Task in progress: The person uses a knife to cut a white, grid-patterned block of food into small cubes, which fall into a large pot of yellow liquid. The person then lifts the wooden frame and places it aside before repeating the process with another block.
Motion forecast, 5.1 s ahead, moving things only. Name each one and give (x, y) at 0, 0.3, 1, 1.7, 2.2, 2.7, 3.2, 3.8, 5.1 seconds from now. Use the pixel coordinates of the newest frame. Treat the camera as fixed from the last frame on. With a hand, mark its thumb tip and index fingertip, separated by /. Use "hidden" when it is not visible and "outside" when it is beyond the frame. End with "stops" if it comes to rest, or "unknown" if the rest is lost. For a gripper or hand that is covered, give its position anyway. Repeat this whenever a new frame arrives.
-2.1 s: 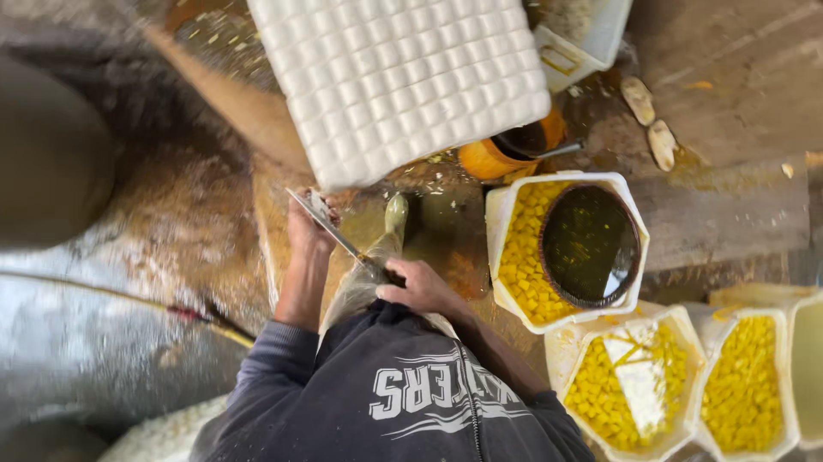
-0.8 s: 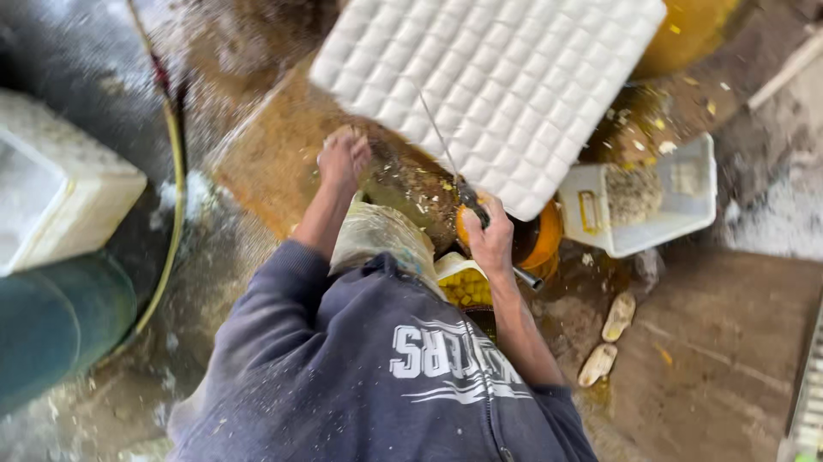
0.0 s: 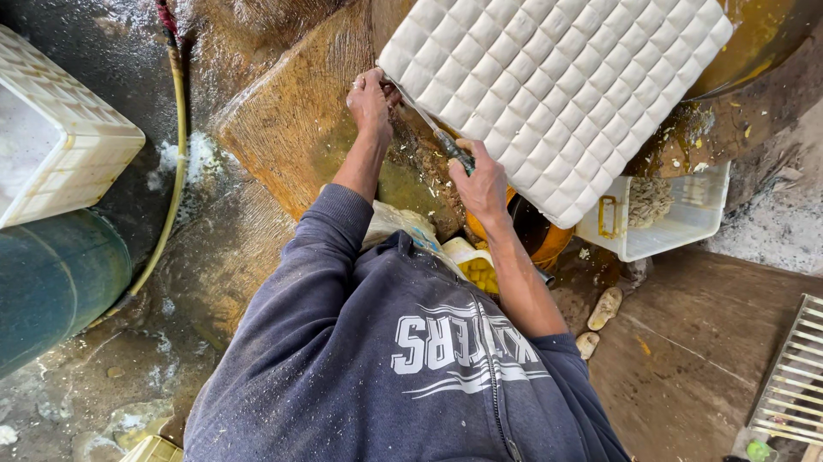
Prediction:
knife with dark green handle: (435, 130) (464, 150) (523, 203) (559, 226) (555, 254) (666, 282) (706, 85) (668, 103) (525, 218)
handful of white tofu trimmings: (388, 87) (413, 107) (468, 159) (509, 201) (516, 220) (701, 238) hidden hidden hidden
left hand: (377, 65)/(383, 68) (398, 87)/(405, 93) (461, 142)/(467, 146) (502, 182)/(512, 187) (505, 200)/(525, 214) (704, 222)/(693, 221) (746, 34)/(734, 30) (662, 80)/(659, 64) (537, 203)/(531, 185)
right hand: (455, 162)/(460, 143) (484, 181)/(491, 163) (540, 234)/(547, 219) (581, 252)/(580, 237) (580, 290)/(586, 273) (622, 302)/(629, 303) (693, 122)/(688, 118) (660, 131)/(659, 126) (514, 247)/(515, 239)

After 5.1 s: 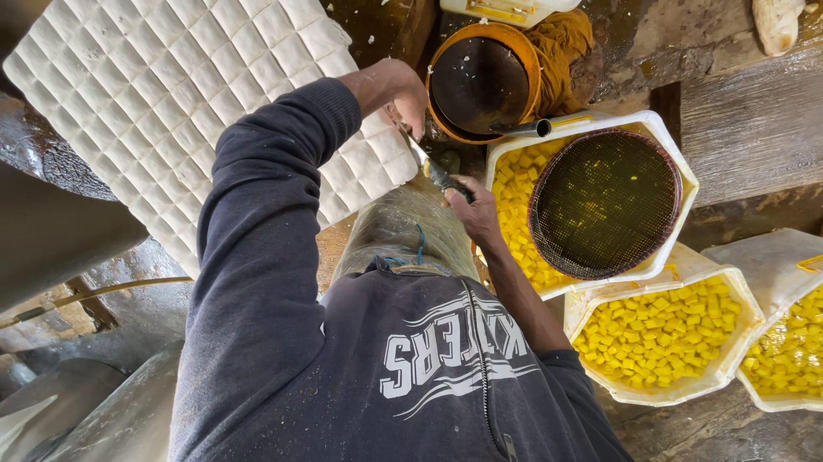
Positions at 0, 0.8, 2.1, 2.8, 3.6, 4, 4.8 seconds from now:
knife with dark green handle: (424, 162) outside (12, 16) outside outside outside outside
left hand: (413, 140)/(399, 127) outside outside/(36, 41) outside outside outside outside
right hand: (448, 192)/(446, 180) (549, 13)/(556, 2) outside outside outside outside outside

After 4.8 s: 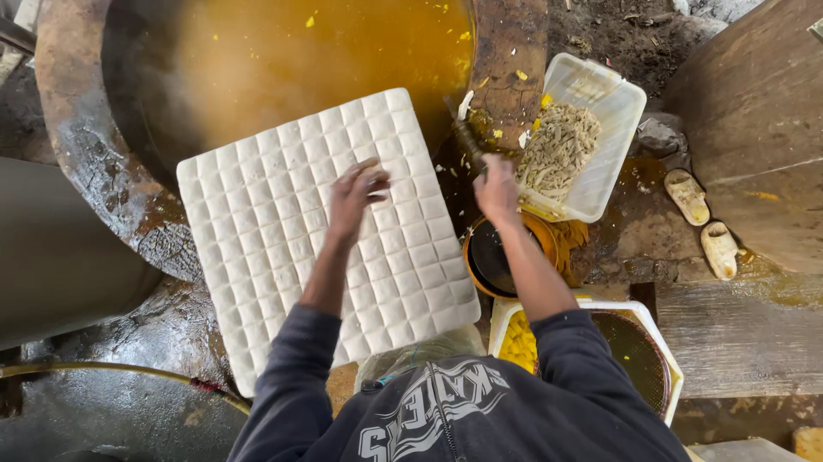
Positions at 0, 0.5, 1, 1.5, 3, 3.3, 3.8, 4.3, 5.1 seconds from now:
knife with dark green handle: (468, 141) (409, 254) (233, 447) (412, 250) (466, 308) (495, 391) (394, 178) (399, 207) (430, 299)
left hand: (366, 173)/(374, 160) (310, 348)/(313, 323) (231, 441)/(250, 407) outside (284, 441)/(291, 438) (291, 441)/(297, 439) (281, 402)/(287, 396) (291, 410)/(300, 408) (236, 350)/(245, 341)
right hand: (485, 175)/(491, 154) (431, 296)/(428, 272) (304, 450)/(289, 419) (433, 273)/(439, 260) (477, 334)/(480, 319) (512, 420)/(517, 407) (398, 190)/(401, 175) (404, 221)/(404, 209) (441, 326)/(449, 311)

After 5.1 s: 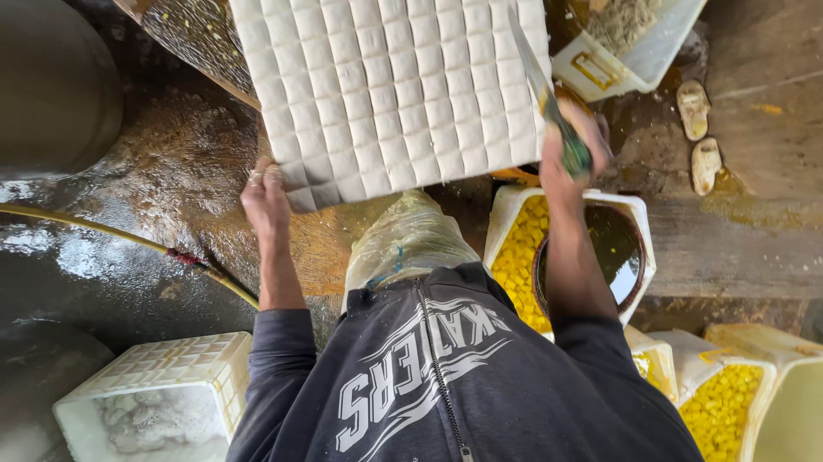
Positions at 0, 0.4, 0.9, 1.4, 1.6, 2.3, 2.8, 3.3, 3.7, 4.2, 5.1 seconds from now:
knife with dark green handle: (545, 92) outside (493, 109) (523, 160) outside (470, 118) (502, 161) outside (447, 133) (471, 155) (427, 155)
left hand: (268, 171)/(274, 167) (284, 172)/(274, 166) (291, 166)/(271, 148) (300, 165)/(286, 149) (297, 173)/(276, 154) (304, 173)/(281, 153) (308, 170)/(290, 151) (307, 179)/(283, 162) (308, 173)/(291, 150) (313, 173)/(298, 151) (308, 173)/(303, 159)
right hand: (551, 125)/(564, 108) outside (496, 139)/(503, 118) (534, 187)/(544, 173) (472, 15)/outside (474, 146)/(481, 126) (511, 186)/(522, 171) outside (451, 161)/(456, 141) (478, 181)/(489, 166) (431, 184)/(436, 165)

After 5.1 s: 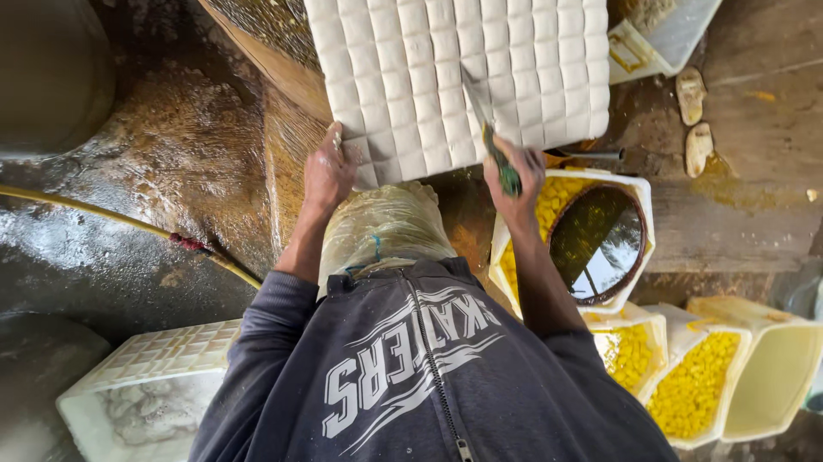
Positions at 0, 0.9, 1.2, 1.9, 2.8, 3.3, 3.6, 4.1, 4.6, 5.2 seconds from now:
knife with dark green handle: (487, 128) outside (444, 14) (479, 95) (439, 143) (448, 109) outside (404, 115) (434, 167) outside
left hand: (352, 147)/(345, 133) (352, 154)/(334, 131) (357, 153)/(337, 125) (362, 153)/(344, 123) (363, 154)/(345, 124) (366, 157)/(347, 126) (360, 159)/(346, 132) (366, 161)/(351, 131) (368, 169)/(355, 142) (367, 176)/(359, 151)
right hand: (489, 158)/(497, 138) outside (447, 41)/(454, 19) (486, 125)/(500, 114) (441, 177)/(449, 155) (455, 141)/(467, 128) outside (406, 145)/(412, 123) (444, 196)/(451, 177) outside

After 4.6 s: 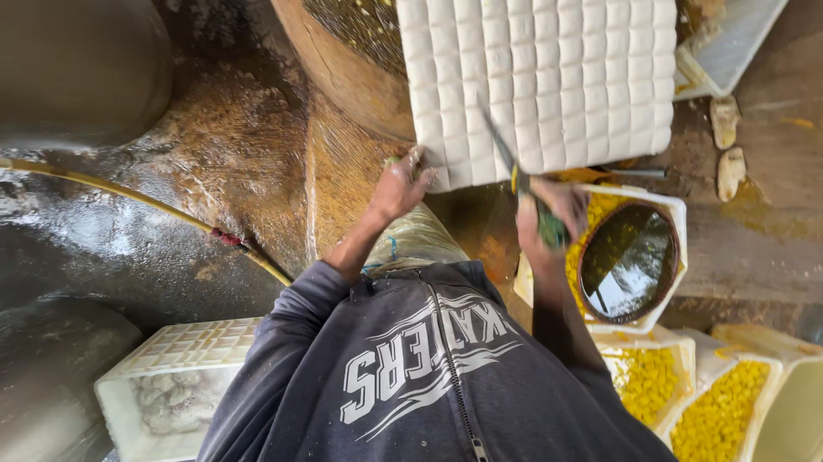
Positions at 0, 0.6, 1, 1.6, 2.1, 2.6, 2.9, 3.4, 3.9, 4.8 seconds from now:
knife with dark green handle: (516, 172) outside (462, 157) (496, 190) outside outside outside outside outside outside
left hand: (433, 173)/(421, 147) (431, 179)/(422, 156) (434, 174)/(427, 149) (481, 195)/(476, 186) (509, 93)/(497, 62) (491, 132)/(474, 115) (508, 117)/(492, 98) (542, 106)/(530, 85) (522, 114)/(511, 91) (564, 110)/(555, 86)
right hand: (523, 200)/(532, 182) outside (461, 188)/(468, 168) (545, 193)/(574, 148) outside outside outside outside outside outside

